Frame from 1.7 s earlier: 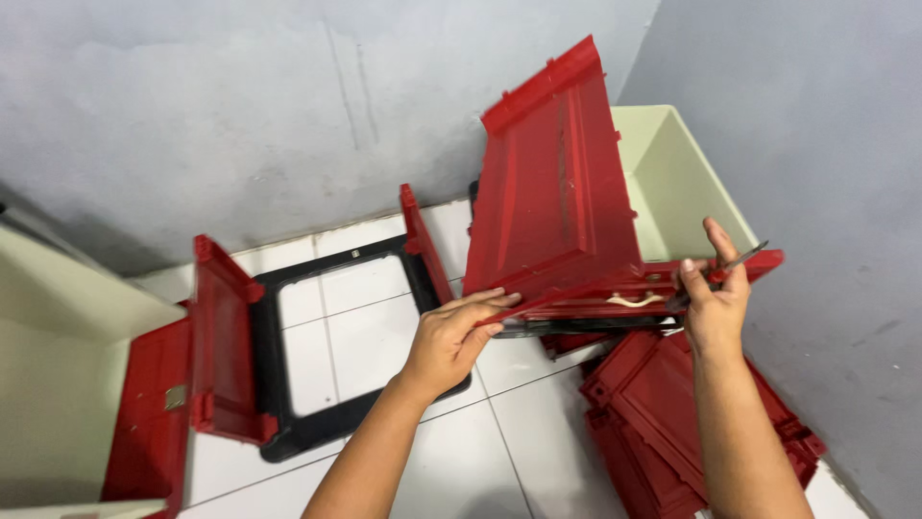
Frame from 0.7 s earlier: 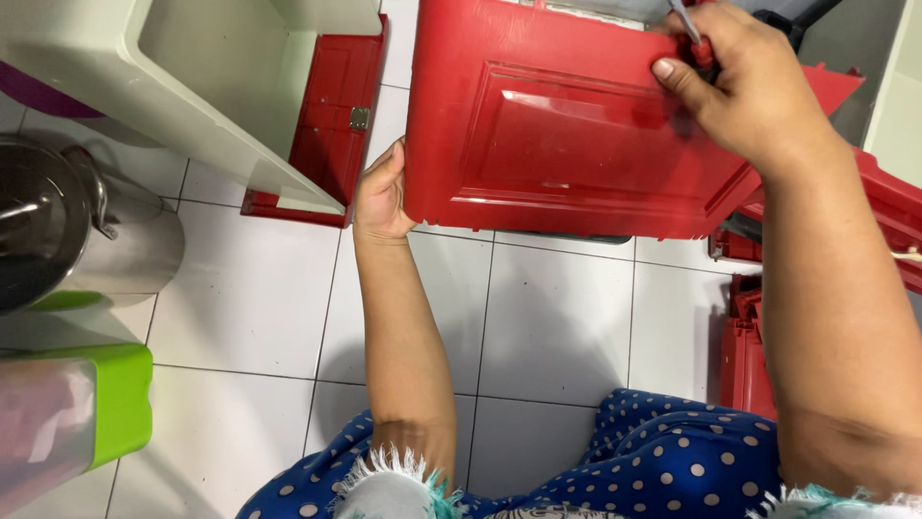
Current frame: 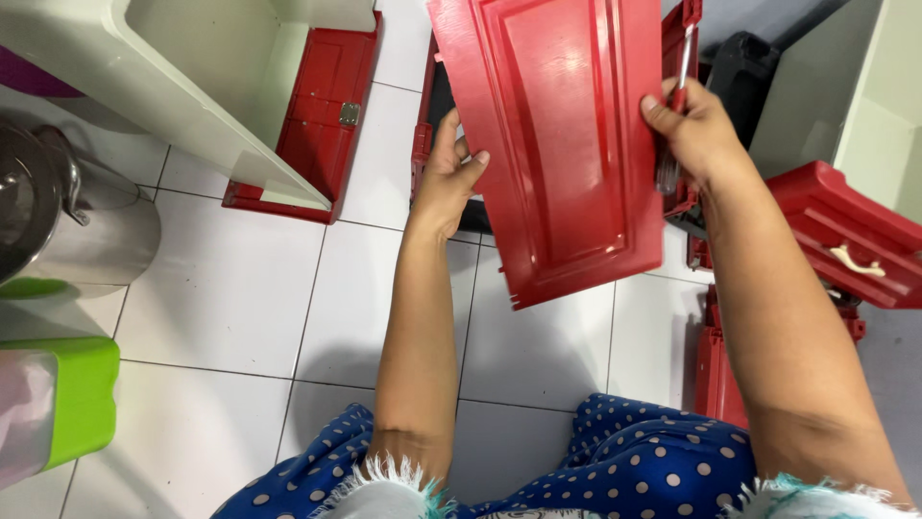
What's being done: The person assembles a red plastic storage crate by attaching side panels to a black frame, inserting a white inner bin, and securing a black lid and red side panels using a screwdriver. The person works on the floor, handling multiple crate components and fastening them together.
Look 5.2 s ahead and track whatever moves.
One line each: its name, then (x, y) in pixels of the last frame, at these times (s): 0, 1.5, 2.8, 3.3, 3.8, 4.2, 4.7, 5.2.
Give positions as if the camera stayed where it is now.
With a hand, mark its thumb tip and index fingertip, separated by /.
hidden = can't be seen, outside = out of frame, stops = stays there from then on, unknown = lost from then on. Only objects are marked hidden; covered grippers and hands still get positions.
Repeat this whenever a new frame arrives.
wide red plastic back panel: (555, 130) (549, 227) (533, 241) (534, 231) (532, 230) stops
black frame with red side panels: (475, 216) (475, 216) (541, 137) (537, 134) stops
screwdriver: (677, 104) (633, 215) (568, 252) (572, 245) (572, 241) (556, 236) stops
left hand: (488, 154)/(469, 102) (422, 190)/(394, 158) (417, 184)/(410, 177) (414, 184)/(407, 177) (418, 186)/(411, 172) (412, 180)/(405, 170) stops
right hand: (645, 98)/(645, 98) (637, 228)/(637, 219) (569, 255)/(559, 241) (566, 237)/(571, 230) (565, 236)/(573, 225) (564, 236)/(539, 220) stops

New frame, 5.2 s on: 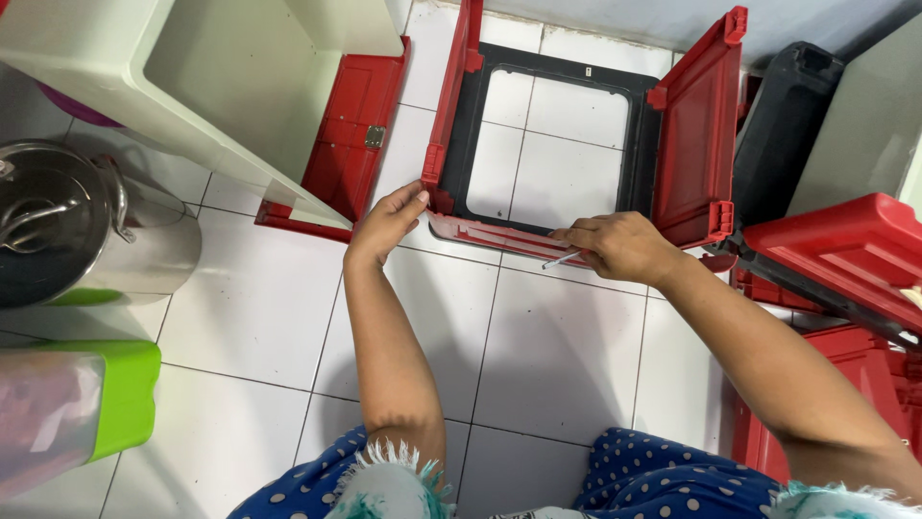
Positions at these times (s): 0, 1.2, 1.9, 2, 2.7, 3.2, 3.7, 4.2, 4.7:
left hand: (427, 195)/(425, 184) (425, 196)/(425, 186) (424, 196)/(425, 185) (425, 197)/(424, 186) (428, 195)/(427, 187) (428, 196)/(425, 187) (441, 220)/(426, 179) (435, 227)/(431, 183) (439, 220)/(427, 182)

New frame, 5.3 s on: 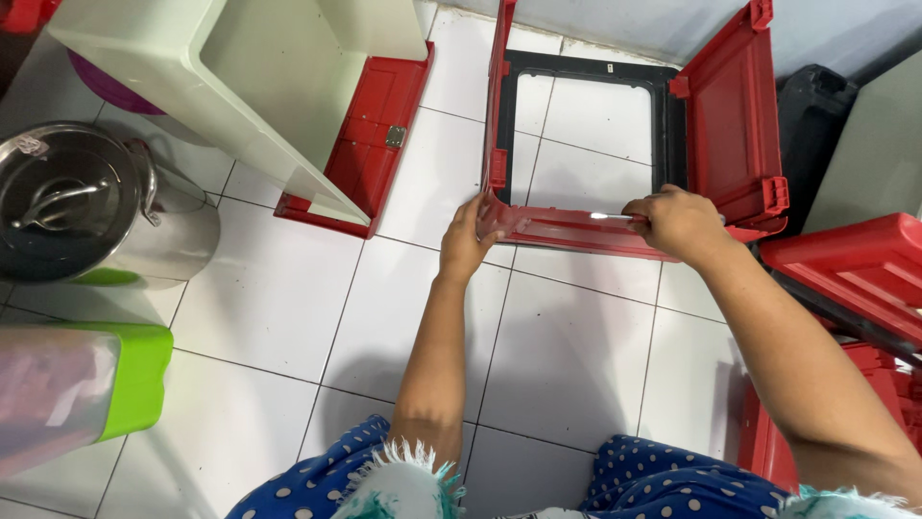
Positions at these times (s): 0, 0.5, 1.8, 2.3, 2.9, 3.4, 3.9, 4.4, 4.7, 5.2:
wide red plastic back panel: (591, 232) (586, 231) (614, 233) (507, 226) (495, 211) (517, 216) (519, 214) (530, 212) (525, 210) (520, 208)
black frame with red side panels: (588, 144) (586, 143) (590, 147) (560, 153) (575, 153) (597, 159) (605, 157) (613, 160) (607, 155) (605, 154)
screwdriver: (627, 218) (621, 219) (758, 169) (680, 221) (655, 220) (638, 236) stops
left hand: (498, 234)/(476, 195) (492, 242)/(474, 215) (592, 248)/(580, 214) (477, 165)/(472, 150) (612, 287)/(610, 274) (611, 291)/(616, 278) (613, 286)/(606, 278) stops
right hand: (631, 223)/(628, 216) (631, 220)/(625, 216) (746, 184)/(755, 173) (662, 236)/(642, 224) (652, 255)/(632, 230) (638, 260)/(635, 239) (635, 257)/(638, 236) (640, 257)/(639, 221) (637, 253)/(644, 227) (636, 256)/(648, 232)

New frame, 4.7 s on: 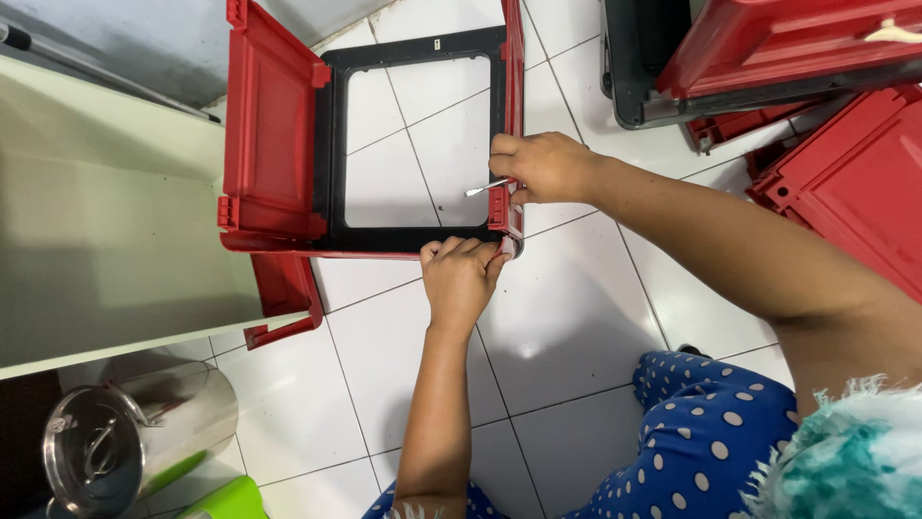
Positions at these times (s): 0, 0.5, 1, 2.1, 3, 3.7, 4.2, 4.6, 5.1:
wide red plastic back panel: (372, 254) (368, 254) (369, 256) (356, 254) (359, 260) (356, 253) (356, 261) (350, 262) (348, 254)
black frame with red side panels: (418, 144) (415, 144) (413, 152) (404, 160) (402, 153) (394, 148) (402, 156) (396, 152) (392, 152)
left hand: (506, 254)/(494, 253) (507, 252)/(496, 255) (508, 258)/(493, 251) (482, 261)/(480, 262) (492, 259)/(484, 263) (485, 250)/(488, 237) (492, 263)/(485, 252) (493, 262)/(483, 260) (485, 256)/(482, 240)
right hand: (520, 204)/(508, 176) (519, 208)/(514, 179) (515, 211)/(510, 185) (512, 210)/(506, 185) (514, 205)/(513, 182) (512, 208)/(495, 184) (509, 219)/(506, 189) (504, 219)/(512, 190) (510, 210)/(495, 189)

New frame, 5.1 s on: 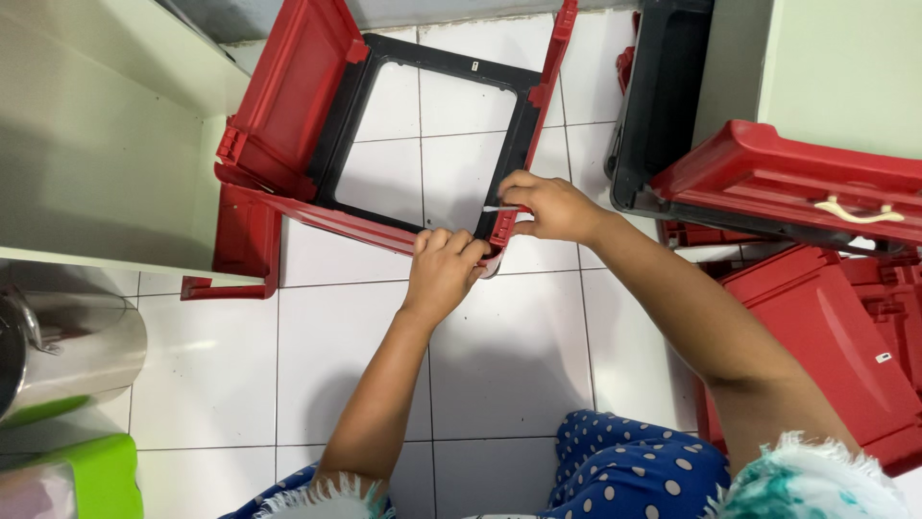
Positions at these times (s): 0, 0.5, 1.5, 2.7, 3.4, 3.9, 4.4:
wide red plastic back panel: (354, 228) (358, 225) (361, 230) (369, 183) stops
black frame with red side panels: (425, 147) (427, 142) (441, 155) (461, 148) stops
screwdriver: (514, 209) (513, 211) (519, 214) (496, 224) (470, 234) (470, 240) (468, 241)
left hand: (481, 268)/(485, 251) (489, 262)/(490, 214) (509, 307)/(439, 280) (461, 269)/(409, 252) (471, 274)/(419, 255) (469, 276)/(411, 252) (470, 272)/(410, 248)
right hand: (515, 233)/(507, 210) (525, 227)/(495, 196) (517, 232)/(533, 208) (501, 228)/(508, 215) (474, 246)/(466, 222) (473, 253)/(461, 223) (470, 258)/(458, 224)

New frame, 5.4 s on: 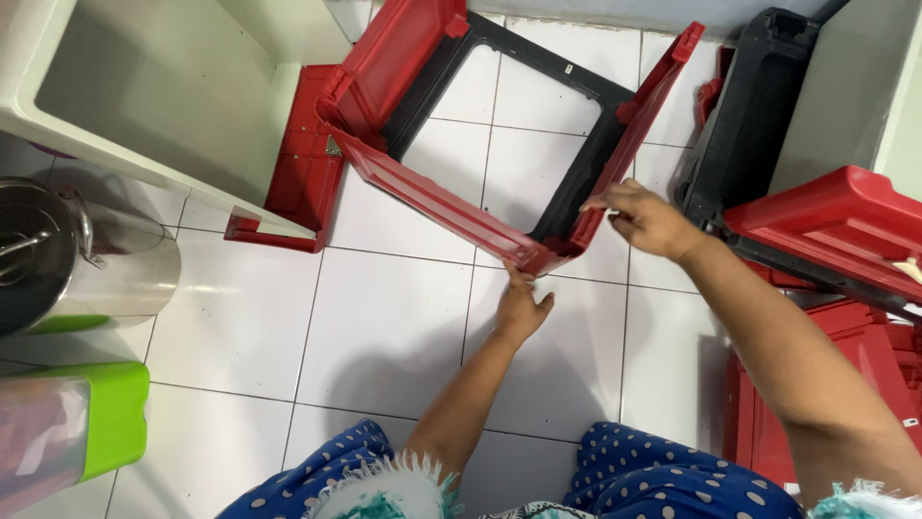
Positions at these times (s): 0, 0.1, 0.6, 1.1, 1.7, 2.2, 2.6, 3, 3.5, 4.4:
wide red plastic back panel: (439, 206) (469, 202) (477, 200) (536, 189) (554, 206) (541, 221) (585, 206) (590, 205) (591, 201) (596, 196)
black frame with red side panels: (501, 137) (514, 127) (518, 124) (520, 106) (525, 125) (511, 137) (508, 133) (509, 134) (507, 128) (502, 127)
screwdriver: (619, 209) (644, 184) (557, 228) (634, 175) (592, 186) (561, 203) (477, 219) (490, 228) (477, 215) (474, 216)
left hand: (552, 296)/(501, 257) (573, 294)/(528, 248) (547, 281)/(544, 267) (405, 175)/(370, 153) (471, 192)/(464, 182) (491, 255)/(437, 206) (483, 253)/(454, 220) (474, 243)/(464, 229) (475, 236)/(477, 238) (492, 253)/(461, 229)
right hand: (619, 222)/(586, 206) (649, 192)/(621, 173) (565, 222)/(539, 194) (639, 167)/(611, 147) (601, 179)/(588, 172) (554, 232)/(530, 180) (483, 248)/(445, 179) (480, 248)/(470, 213) (463, 221)/(453, 165) (471, 258)/(452, 169)

